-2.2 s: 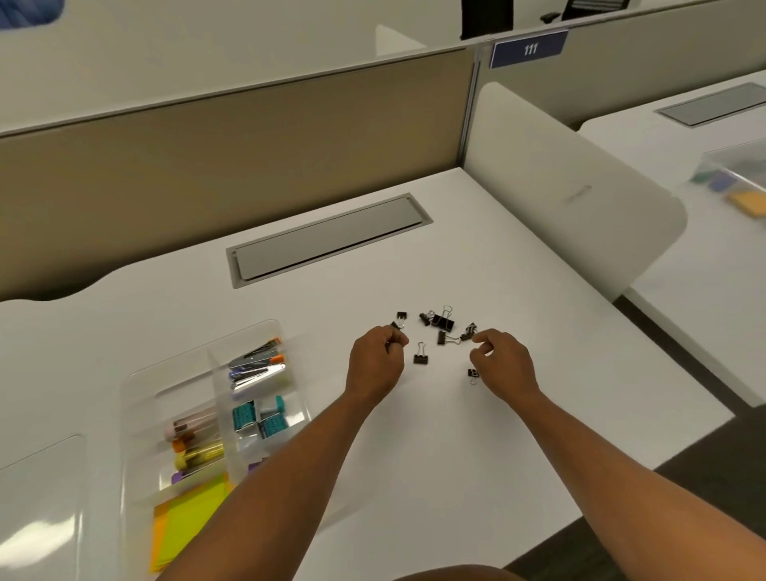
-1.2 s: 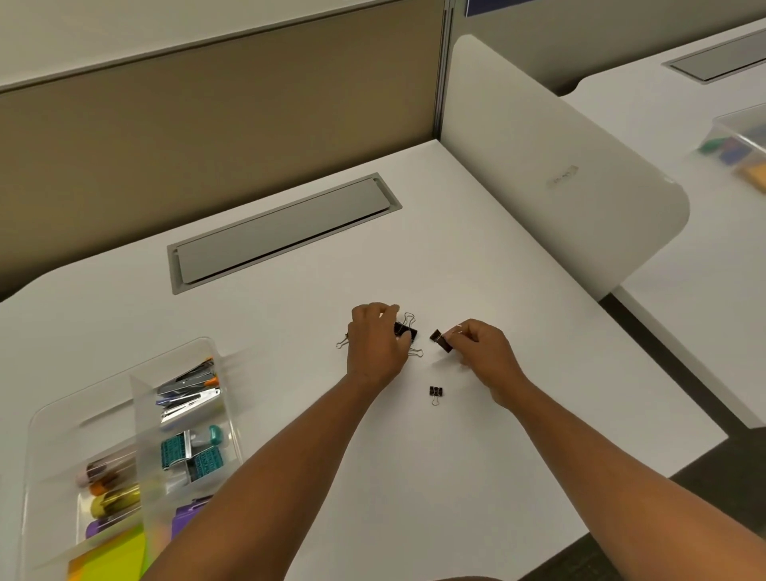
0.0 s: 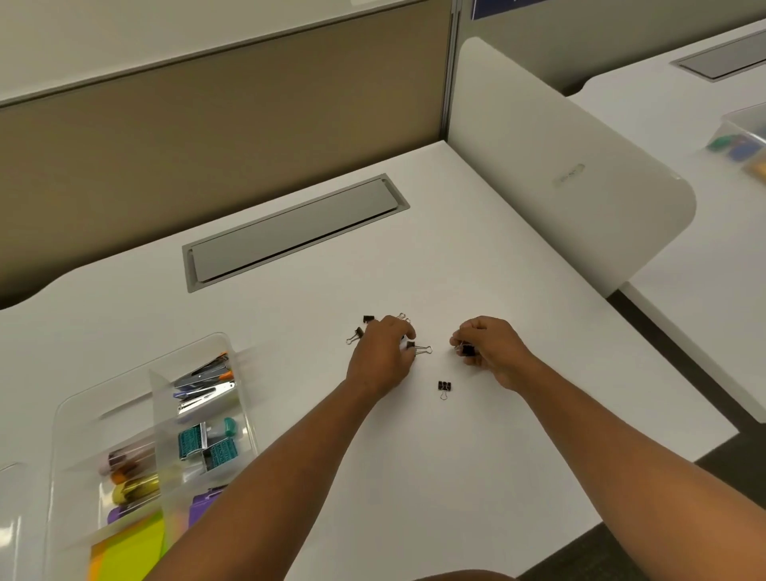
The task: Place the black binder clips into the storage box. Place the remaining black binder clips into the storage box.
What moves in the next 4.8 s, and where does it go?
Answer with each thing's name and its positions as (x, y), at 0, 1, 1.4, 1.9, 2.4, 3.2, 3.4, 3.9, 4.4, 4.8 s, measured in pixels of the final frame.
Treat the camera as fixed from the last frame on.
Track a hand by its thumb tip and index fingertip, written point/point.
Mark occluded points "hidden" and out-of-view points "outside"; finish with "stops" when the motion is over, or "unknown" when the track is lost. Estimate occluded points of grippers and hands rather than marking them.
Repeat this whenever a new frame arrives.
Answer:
large black binder clip: hidden (378, 356) (300, 379) (251, 404) (188, 415) hidden hidden hidden hidden hidden
black binder clip: (413, 347) (388, 352) (311, 373) (265, 395) (201, 405) hidden hidden hidden hidden hidden
black binder clip: (467, 350) (449, 403) (387, 413) (328, 415) (268, 418) hidden hidden hidden hidden hidden
small black binder clip: (444, 387) (444, 387) (444, 387) (373, 388) (285, 390) hidden hidden hidden hidden hidden
left hand: (410, 348)/(413, 339) (391, 354)/(394, 348) (317, 377)/(319, 371) (269, 399)/(271, 389) (207, 406)/(210, 392) (83, 413)/(77, 399) (63, 419)/(69, 403) (125, 409)/(140, 395) (241, 375)/(252, 368) (303, 358)/(316, 350)
right hand: (454, 335)/(458, 337) (430, 383)/(439, 392) (367, 399)/(367, 398) (354, 410)/(356, 405) (259, 406)/(252, 404) (108, 386)/(153, 385) (110, 393)/(143, 390) (176, 392)/(168, 399) (308, 372)/(306, 374) (384, 360)/(390, 356)

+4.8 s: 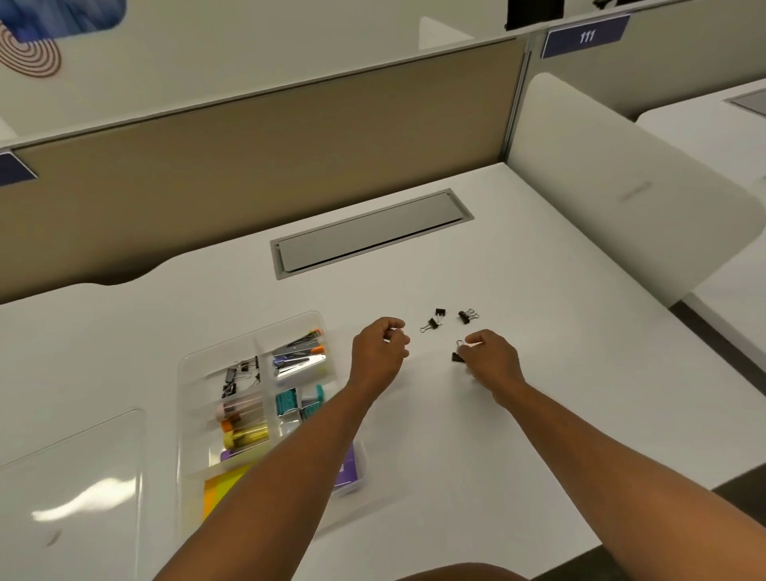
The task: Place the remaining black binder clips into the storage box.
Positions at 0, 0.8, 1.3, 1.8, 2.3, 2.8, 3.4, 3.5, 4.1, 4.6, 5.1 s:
small black binder clip: (440, 313) (440, 313) (440, 313) (440, 313) (440, 313) (436, 313) (427, 327) (424, 329) (377, 343) hidden hidden
black binder clip: (466, 316) (466, 316) (463, 315) (464, 313) (470, 319) (469, 320) (469, 322) (466, 324) (408, 358) (292, 364) hidden
black binder clip: (458, 356) (475, 335) (484, 334) (493, 332) (502, 331) (496, 333) (459, 348) (453, 351) (411, 369) (295, 376) hidden
left hand: (393, 334)/(404, 328) (433, 330)/(432, 318) (438, 324)/(435, 317) (433, 308)/(428, 307) (431, 310)/(436, 301) (437, 317)/(437, 312) (426, 317)/(430, 322) (424, 320)/(426, 325) (372, 332)/(380, 337) (236, 360)/(248, 369) (168, 367)/(192, 366)
right hand: (461, 345)/(464, 343) (475, 325)/(464, 326) (469, 316)/(472, 315) (461, 315)/(465, 314) (489, 309)/(487, 318) (480, 312)/(478, 316) (470, 327)/(473, 324) (462, 329)/(477, 331) (407, 329)/(391, 349) (283, 335)/(271, 356) (232, 343)/(252, 355)

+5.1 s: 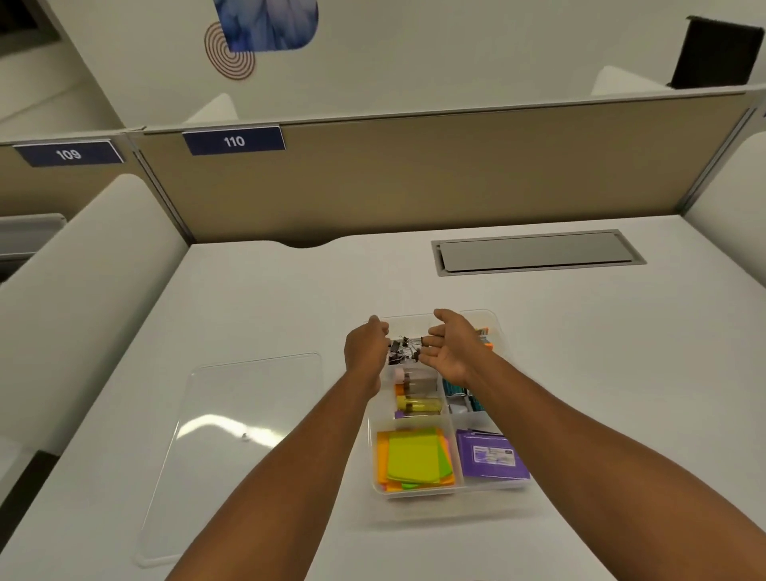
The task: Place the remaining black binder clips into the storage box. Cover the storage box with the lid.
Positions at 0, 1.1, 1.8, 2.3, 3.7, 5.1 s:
clear plastic lid: (242, 441) (248, 432) (273, 333) (302, 265) (419, 373) (420, 377)
left hand: (376, 322)/(392, 327) (319, 456)/(316, 456) (295, 382)/(289, 381) (306, 325)/(296, 337) (384, 439)/(362, 422) (381, 482)/(373, 475)
right hand: (430, 317)/(429, 335) (407, 406)/(401, 398) (422, 368)/(414, 361) (489, 349)/(480, 330) (532, 421)/(541, 425) (542, 448)/(546, 453)

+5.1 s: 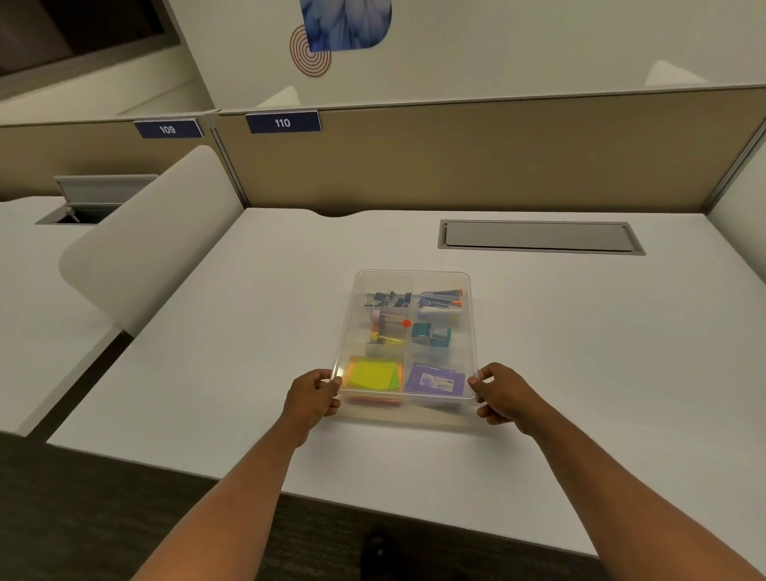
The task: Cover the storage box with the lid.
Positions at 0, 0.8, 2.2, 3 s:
left hand: (338, 379)/(335, 376) (348, 308)/(350, 321) (365, 266)/(365, 278) (367, 266)/(364, 268)
right hand: (470, 376)/(475, 383) (471, 315)/(474, 325) (468, 274)/(469, 286) (469, 278)/(473, 284)

